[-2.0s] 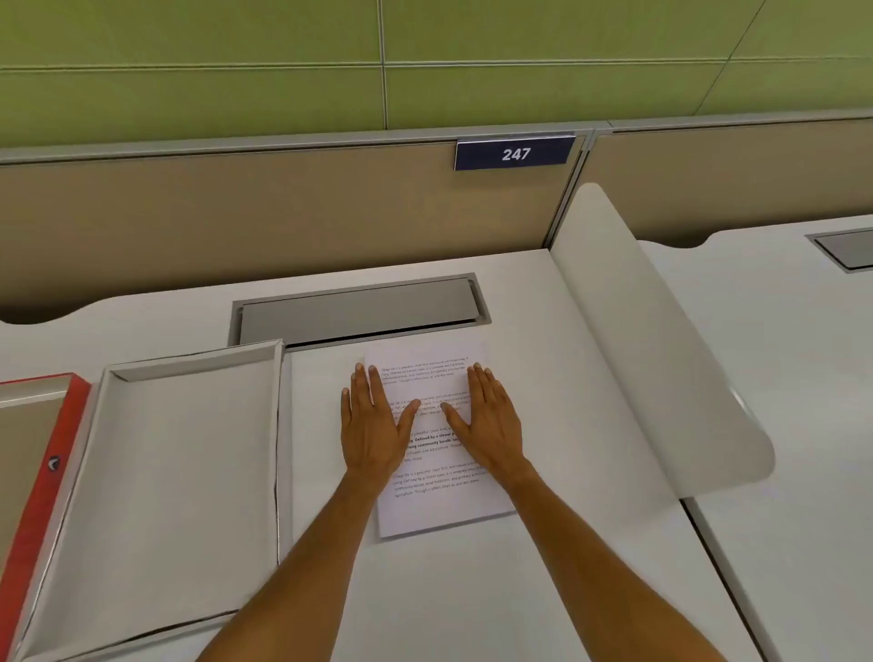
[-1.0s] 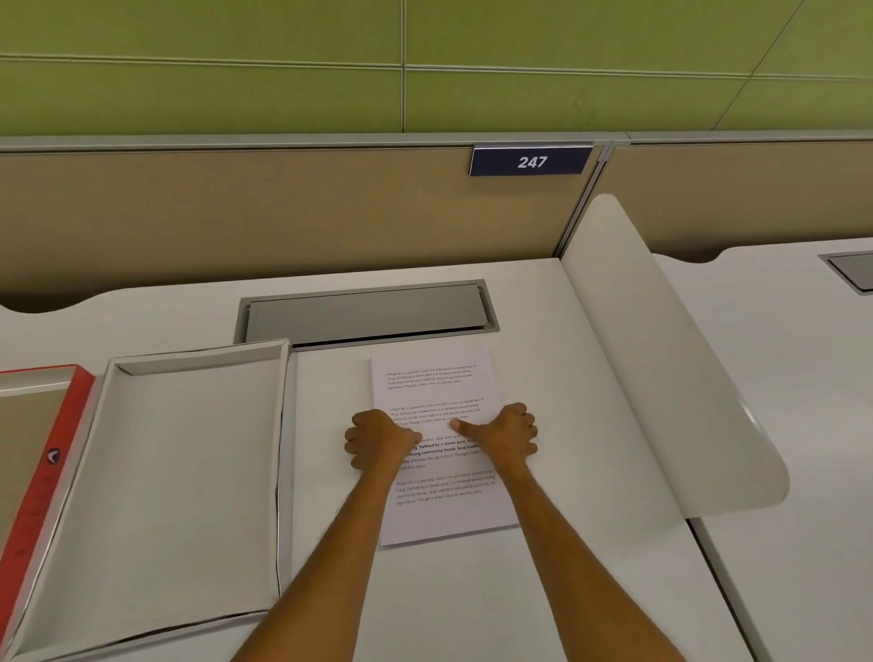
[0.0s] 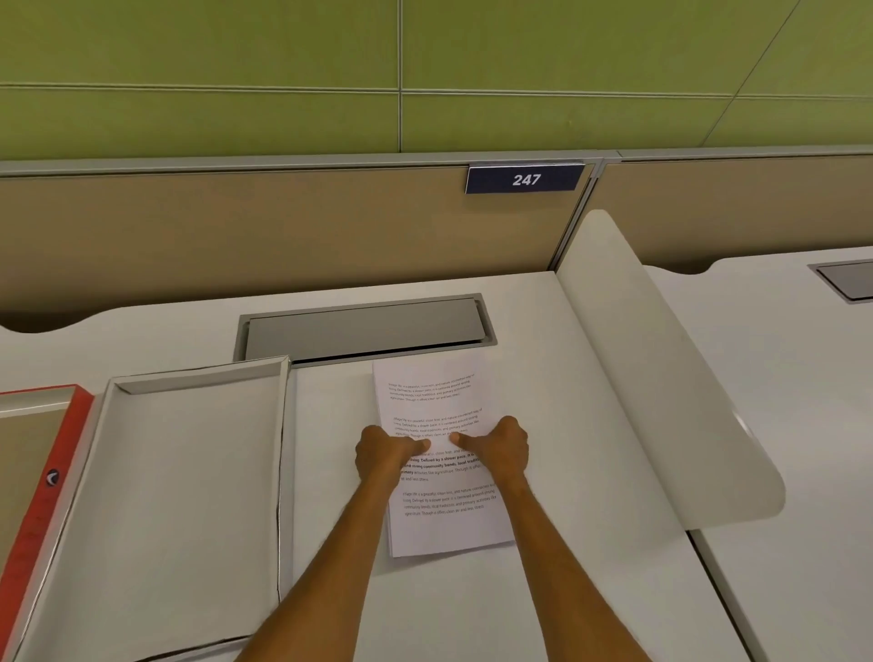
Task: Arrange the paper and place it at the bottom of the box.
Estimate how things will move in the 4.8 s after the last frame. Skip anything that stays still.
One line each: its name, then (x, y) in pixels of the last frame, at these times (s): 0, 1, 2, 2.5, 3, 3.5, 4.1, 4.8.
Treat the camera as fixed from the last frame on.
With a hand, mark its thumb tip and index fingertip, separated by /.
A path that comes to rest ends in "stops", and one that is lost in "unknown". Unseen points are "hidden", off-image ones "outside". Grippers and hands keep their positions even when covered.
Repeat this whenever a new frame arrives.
stack of printed white paper: (442, 450) (458, 409) (433, 425) (366, 450) (226, 492) (169, 500) (172, 496) (179, 497)
left hand: (431, 445)/(407, 442) (430, 425)/(392, 401) (412, 408)/(374, 401) (341, 429)/(302, 420) (199, 470)/(173, 463) (132, 480)/(120, 472) (138, 478)/(127, 471) (142, 482)/(129, 475)
right hand: (452, 434)/(487, 433) (470, 423)/(507, 392) (448, 407)/(495, 395) (382, 430)/(427, 415) (244, 467)/(299, 445) (190, 477)/(246, 452) (204, 475)/(238, 455) (210, 472)/(249, 450)

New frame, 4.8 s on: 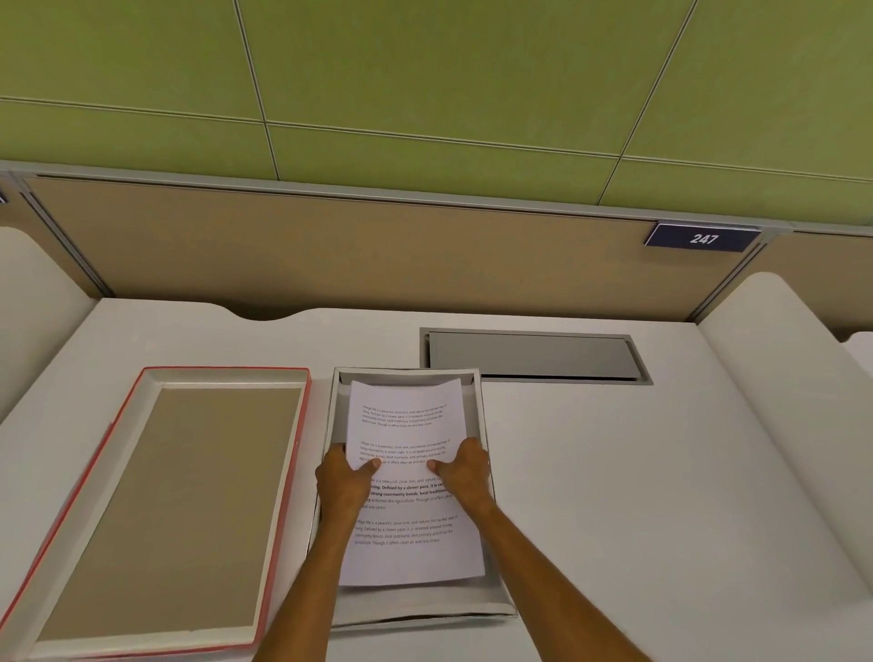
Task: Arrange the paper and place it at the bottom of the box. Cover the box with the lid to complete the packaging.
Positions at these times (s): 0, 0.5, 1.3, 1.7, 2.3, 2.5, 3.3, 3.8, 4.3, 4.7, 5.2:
left hand: (379, 461)/(361, 454) (379, 466)/(360, 456) (381, 457)/(352, 449) (403, 530)/(410, 550) (413, 553)/(409, 551) (410, 550)/(406, 553) (413, 557)/(415, 562) (156, 459)/(124, 448) (103, 504)/(73, 501) (66, 490)/(34, 481) (113, 470)/(41, 405)
right hand: (428, 462)/(455, 448) (428, 473)/(458, 453) (430, 454)/(460, 454) (413, 404)/(429, 380) (394, 397)/(396, 377) (398, 413)/(401, 387) (396, 409)/(400, 382) (287, 445)/(318, 419) (276, 500)/(274, 488) (257, 487)/(273, 457) (103, 424)/(135, 432)

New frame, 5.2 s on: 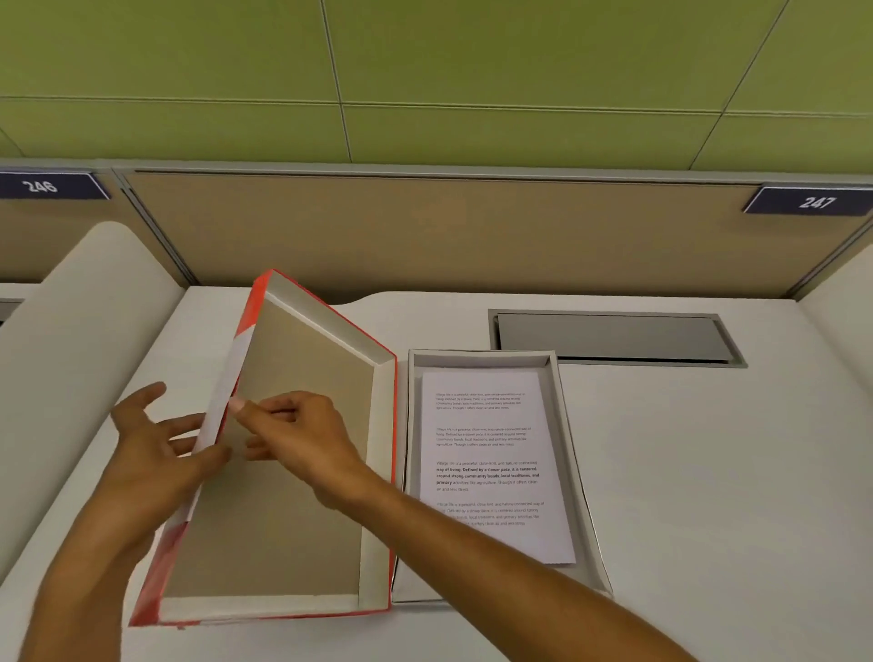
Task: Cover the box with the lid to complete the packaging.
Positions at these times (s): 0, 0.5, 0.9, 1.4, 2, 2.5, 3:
red-orange box lid: (289, 464) (346, 450) (387, 439) (496, 464) stops
left hand: (233, 442)/(169, 382) (296, 416)/(294, 409) (329, 435)/(355, 464) (404, 430)/(399, 417) (412, 440)/(404, 426) (469, 438)/(432, 394) (466, 443)/(430, 409)
right hand: (229, 399)/(249, 408) (307, 394)/(321, 377) (437, 387)/(424, 377) (603, 424)/(593, 423) (595, 448)/(585, 443) (531, 444)/(557, 401) (524, 447)/(550, 406)

